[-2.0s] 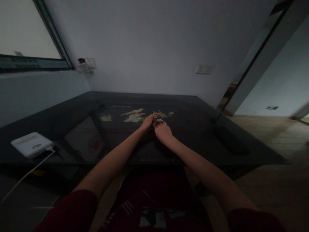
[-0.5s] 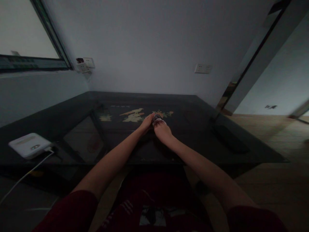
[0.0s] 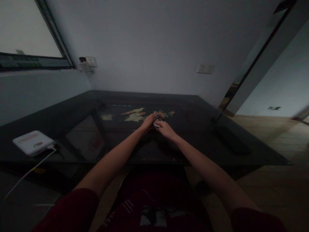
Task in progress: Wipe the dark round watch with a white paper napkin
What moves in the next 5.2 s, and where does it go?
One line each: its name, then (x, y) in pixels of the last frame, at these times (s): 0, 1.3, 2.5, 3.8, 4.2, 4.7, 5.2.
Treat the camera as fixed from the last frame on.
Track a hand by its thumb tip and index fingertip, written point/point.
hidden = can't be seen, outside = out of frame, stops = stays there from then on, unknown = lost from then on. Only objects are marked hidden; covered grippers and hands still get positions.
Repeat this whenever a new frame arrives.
right hand: (158, 129)/(153, 129) (159, 129)/(153, 129) (158, 128)/(154, 126) (158, 127)/(154, 126) (156, 124)/(154, 121) (158, 128)/(153, 128) (159, 127)/(154, 127)

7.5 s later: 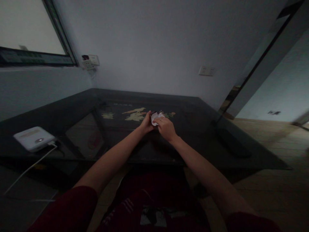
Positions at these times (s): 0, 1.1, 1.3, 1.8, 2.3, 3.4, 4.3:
right hand: (158, 124)/(152, 122) (155, 127)/(156, 122) (155, 127)/(156, 126) (151, 130)/(151, 121) (158, 128)/(156, 127) (155, 129)/(153, 125) (158, 127)/(157, 127)

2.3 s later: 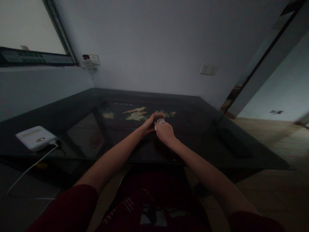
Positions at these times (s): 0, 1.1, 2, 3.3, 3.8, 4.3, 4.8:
right hand: (158, 127)/(157, 127) (155, 128)/(154, 125) (158, 127)/(157, 126) (160, 127)/(155, 126) (158, 125)/(156, 124) (158, 127)/(156, 125) (152, 134)/(154, 121)

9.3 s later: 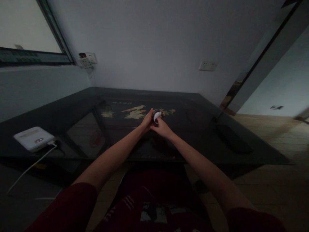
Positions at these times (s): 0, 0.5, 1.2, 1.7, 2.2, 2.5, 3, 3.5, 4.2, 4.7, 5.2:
white paper napkin: (157, 116) (159, 118) (168, 113) (157, 115) (159, 115) (159, 117) (158, 114) (157, 118) stops
left hand: (153, 109)/(160, 112) (157, 111)/(158, 110) (160, 111)/(162, 107) (153, 108)/(159, 111) stops
right hand: (151, 127)/(150, 119) (156, 126)/(154, 123) (160, 113)/(161, 114) (152, 120)/(157, 124) (155, 116)/(156, 120) (151, 120)/(157, 121) (161, 110)/(151, 116) (148, 125)/(154, 123) (146, 124)/(152, 118) (148, 122)/(154, 127) (147, 123)/(153, 121)

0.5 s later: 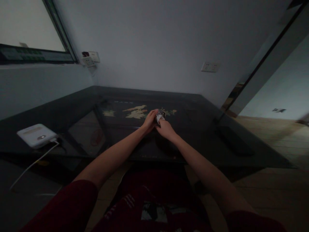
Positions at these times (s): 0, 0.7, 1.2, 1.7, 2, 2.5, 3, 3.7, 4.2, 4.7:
white paper napkin: (160, 118) (169, 113) (159, 115) (161, 115) (160, 117) (160, 114) (158, 118) stops
right hand: (157, 126)/(155, 123) (162, 113)/(162, 115) (154, 120)/(158, 124) (156, 116)/(157, 120) (152, 120)/(158, 122) (163, 110)/(153, 116) (149, 125)/(155, 123) (148, 124)/(153, 118) (150, 122)/(155, 127) (149, 123)/(154, 121)

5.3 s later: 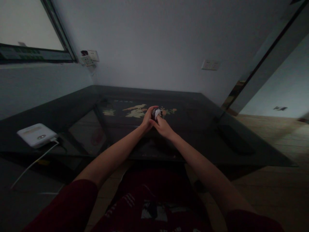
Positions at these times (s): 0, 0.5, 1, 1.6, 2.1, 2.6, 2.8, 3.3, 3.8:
white paper napkin: (158, 114) (158, 117) (167, 109) (171, 107) (168, 107) (167, 109) (164, 112) (161, 110) (161, 110)
left hand: (153, 109)/(157, 107) (154, 109)/(158, 108) (150, 104)/(156, 103) (158, 107)/(167, 110) (158, 108)/(166, 109) (157, 108)/(164, 111) (159, 109)/(163, 112) (159, 110)/(161, 113) (161, 113)/(162, 113)
right hand: (148, 120)/(150, 117) (150, 122)/(155, 123) (168, 107)/(166, 107) (170, 111)/(169, 108) (167, 113)/(167, 109) (168, 113)/(168, 108) (170, 109)/(174, 104) (155, 122)/(157, 111) (154, 127)/(156, 113)

